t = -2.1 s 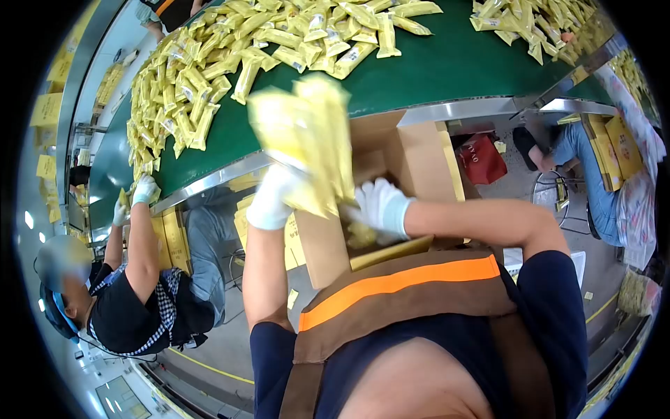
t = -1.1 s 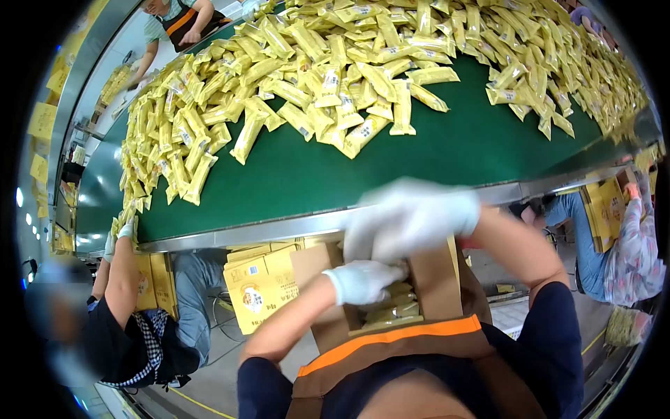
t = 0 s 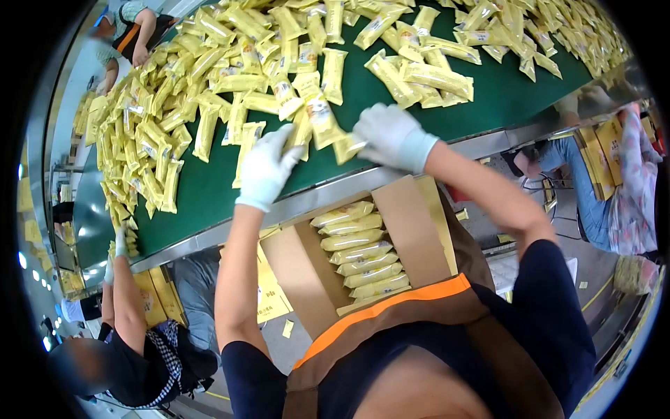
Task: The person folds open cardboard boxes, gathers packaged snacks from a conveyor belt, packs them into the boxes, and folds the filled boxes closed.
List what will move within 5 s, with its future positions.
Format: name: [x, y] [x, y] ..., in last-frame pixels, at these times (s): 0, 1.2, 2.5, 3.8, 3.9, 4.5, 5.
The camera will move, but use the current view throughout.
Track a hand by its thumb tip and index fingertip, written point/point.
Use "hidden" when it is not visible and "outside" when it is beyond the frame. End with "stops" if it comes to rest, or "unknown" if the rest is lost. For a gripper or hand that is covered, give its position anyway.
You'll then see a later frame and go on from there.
bunch of yellow snack packets: [298, 136] [328, 150] [268, 144] [254, 160] [256, 161] [208, 250] [365, 241]
bunch of yellow snack packets: [351, 147] [346, 110] [382, 124] [397, 115] [394, 118] [352, 260] [358, 280]
left hand: [296, 150]/[287, 125] [315, 173]/[311, 134] [283, 156]/[254, 134] [271, 185]/[240, 145] [275, 186]/[242, 143] [198, 301]/[222, 203] [356, 270]/[374, 218]
right hand: [369, 156]/[367, 136] [367, 131]/[372, 113] [382, 150]/[391, 111] [402, 148]/[400, 103] [400, 154]/[393, 101] [380, 283]/[332, 271] [377, 314]/[348, 298]

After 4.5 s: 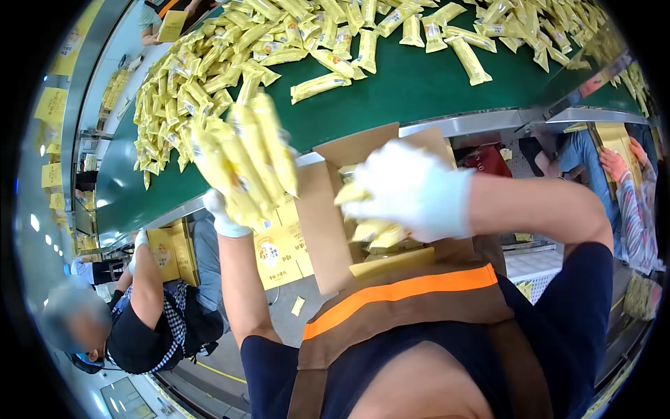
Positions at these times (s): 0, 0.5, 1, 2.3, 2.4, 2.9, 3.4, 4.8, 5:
bunch of yellow snack packets: [245, 159] [386, 184] [398, 201] [374, 171] [374, 171] [374, 171] [374, 171] hidden hidden
bunch of yellow snack packets: [372, 215] [375, 244] [389, 244] [389, 244] [389, 244] [389, 244] [389, 244] hidden hidden
bunch of yellow snack packets: hidden hidden hidden [303, 82] [300, 80] [342, 117] [268, 108] hidden hidden
bunch of yellow snack packets: hidden hidden hidden [412, 52] [393, 70] [441, 80] [375, 209] hidden hidden
left hand: [227, 191]/[264, 125] [375, 215]/[394, 165] [382, 212]/[405, 182] [310, 99]/[305, 66] [303, 99]/[292, 68] [325, 128]/[337, 94] [280, 111]/[276, 90] [341, 206]/[330, 188] [351, 208]/[333, 188]
right hand: [396, 215]/[352, 194] [391, 265]/[364, 246] [416, 162]/[397, 149] [411, 64]/[422, 53] [399, 78]/[412, 66] [445, 96]/[443, 66] [401, 214]/[372, 181] unknown

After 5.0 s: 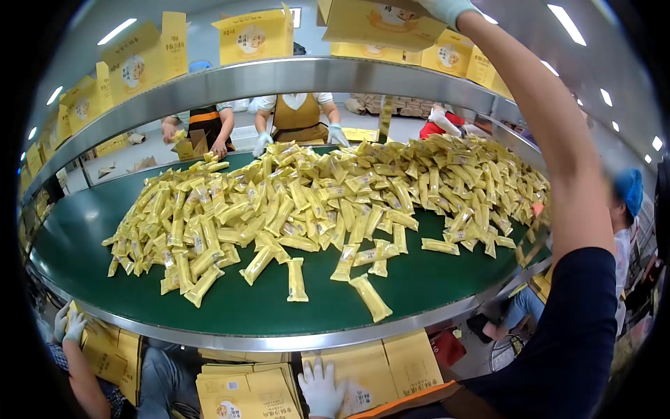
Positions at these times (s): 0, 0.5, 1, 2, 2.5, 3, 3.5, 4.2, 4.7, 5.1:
yellow cardboard box: [372, 375] [368, 382] [369, 386] [391, 373] [401, 376] [380, 385] [387, 375] [388, 373] [382, 373] [382, 373]
left hand: [344, 382]/[328, 365] [325, 374]/[302, 361] [314, 381]/[301, 369] [315, 387]/[368, 362] [429, 410]/[425, 370] [354, 370]/[350, 349] [338, 383]/[333, 365] [358, 375]/[340, 347] [281, 241]/[268, 234] [349, 283]/[340, 264]
right hand: [411, 3]/outside [402, 116]/[393, 97] [434, 368]/[438, 346] [421, 388]/[427, 379] [436, 366]/[436, 362] [443, 363]/[422, 359] outside/[411, 412] [444, 310]/[436, 307] [366, 217]/[371, 207] [382, 263]/[372, 248]

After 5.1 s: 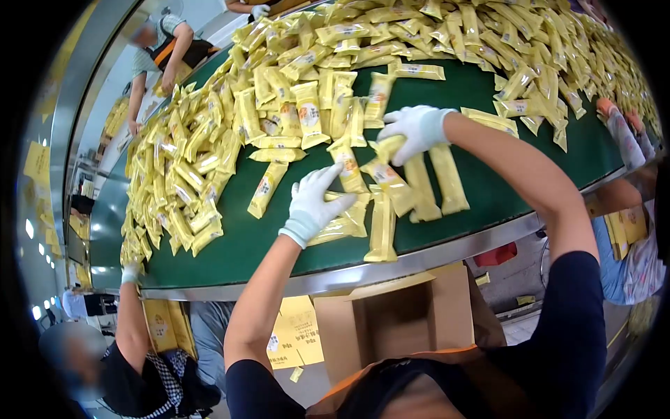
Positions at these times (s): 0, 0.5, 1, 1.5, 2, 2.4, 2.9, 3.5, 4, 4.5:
bunch of yellow snack packets: hidden [327, 217] [351, 240] [324, 234] [326, 212] [327, 211] [314, 222] [320, 176] [334, 189] [310, 176]
bunch of yellow snack packets: hidden hidden hidden hidden [444, 213] [454, 160] [484, 109] [493, 164] [429, 190] [469, 188]
left hand: [347, 197]/[334, 167] [317, 237]/[293, 193] [331, 251]/[339, 225] [317, 249]/[308, 225] [324, 231]/[312, 200] [320, 232]/[312, 205] [315, 241]/[299, 209] [336, 193]/[311, 160] [349, 202]/[324, 166] [326, 192]/[294, 150]
right hand: [395, 159]/[381, 132] [296, 146]/[290, 119] [418, 183]/[404, 144] [448, 200]/[437, 185] [450, 226]/[456, 206] [460, 171]/[467, 151] [473, 114]/[487, 102] [486, 168]/[489, 154] [427, 218]/[444, 170] [472, 213]/[475, 155]

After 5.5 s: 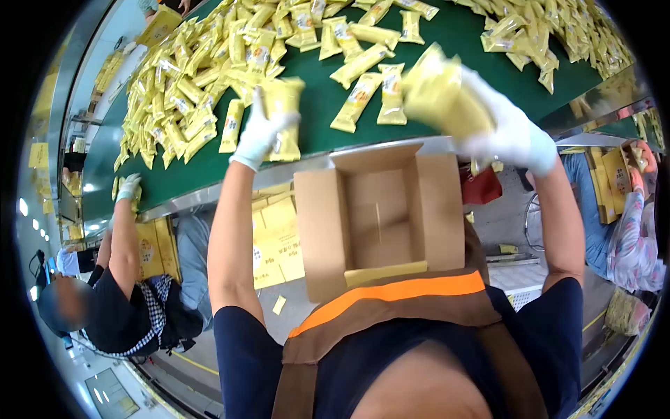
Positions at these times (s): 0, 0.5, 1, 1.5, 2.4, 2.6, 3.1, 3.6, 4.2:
bunch of yellow snack packets: [281, 115] [365, 208] [390, 206] [395, 200] [389, 189] stops
bunch of yellow snack packets: [445, 100] [366, 266] [371, 264] [378, 267] [390, 244] stops
bunch of yellow snack packets: hidden hidden hidden hidden hidden hidden [346, 73] [340, 79] [310, 103]
bunch of yellow snack packets: hidden hidden hidden hidden hidden hidden hidden [382, 85] [437, 38]
left hand: [291, 113]/[264, 90] [340, 252]/[365, 156] [369, 234]/[397, 182] [384, 208]/[398, 180] [278, 63]/[261, 50] [307, 63]/[293, 47] [373, 124]/[375, 93] [333, 94]/[324, 69] [304, 104]/[298, 95]
right hand: [452, 147]/[434, 81] [388, 268]/[361, 243] [371, 267]/[356, 256] [388, 264]/[379, 252] [354, 18]/[364, 3] [349, 52]/[351, 29] [424, 112]/[406, 102] [391, 86]/[398, 73] [428, 51]/[442, 47]

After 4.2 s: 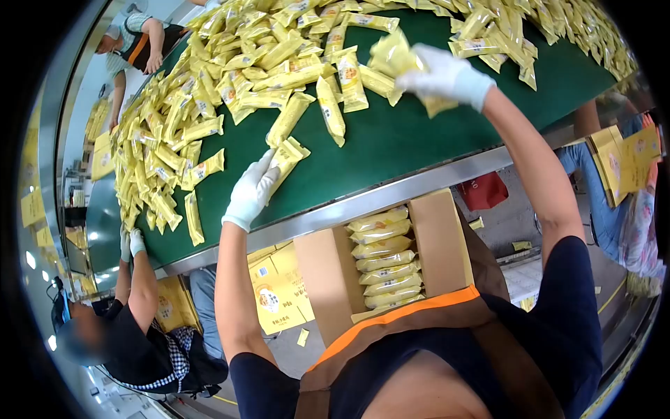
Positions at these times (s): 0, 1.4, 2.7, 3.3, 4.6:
bunch of yellow snack packets: [285, 162] [298, 141] [347, 165] [307, 171] [396, 229]
bunch of yellow snack packets: [406, 65] [367, 126] [359, 100] [431, 113] [409, 274]
left hand: [278, 168]/[271, 154] [307, 164]/[275, 124] [348, 199]/[341, 144] [323, 196]/[289, 141] [260, 136]/[240, 119]
right hand: [397, 87]/[414, 72] [394, 151]/[383, 109] [362, 122]/[377, 84] [452, 168]/[434, 94] [302, 90]/[292, 78]

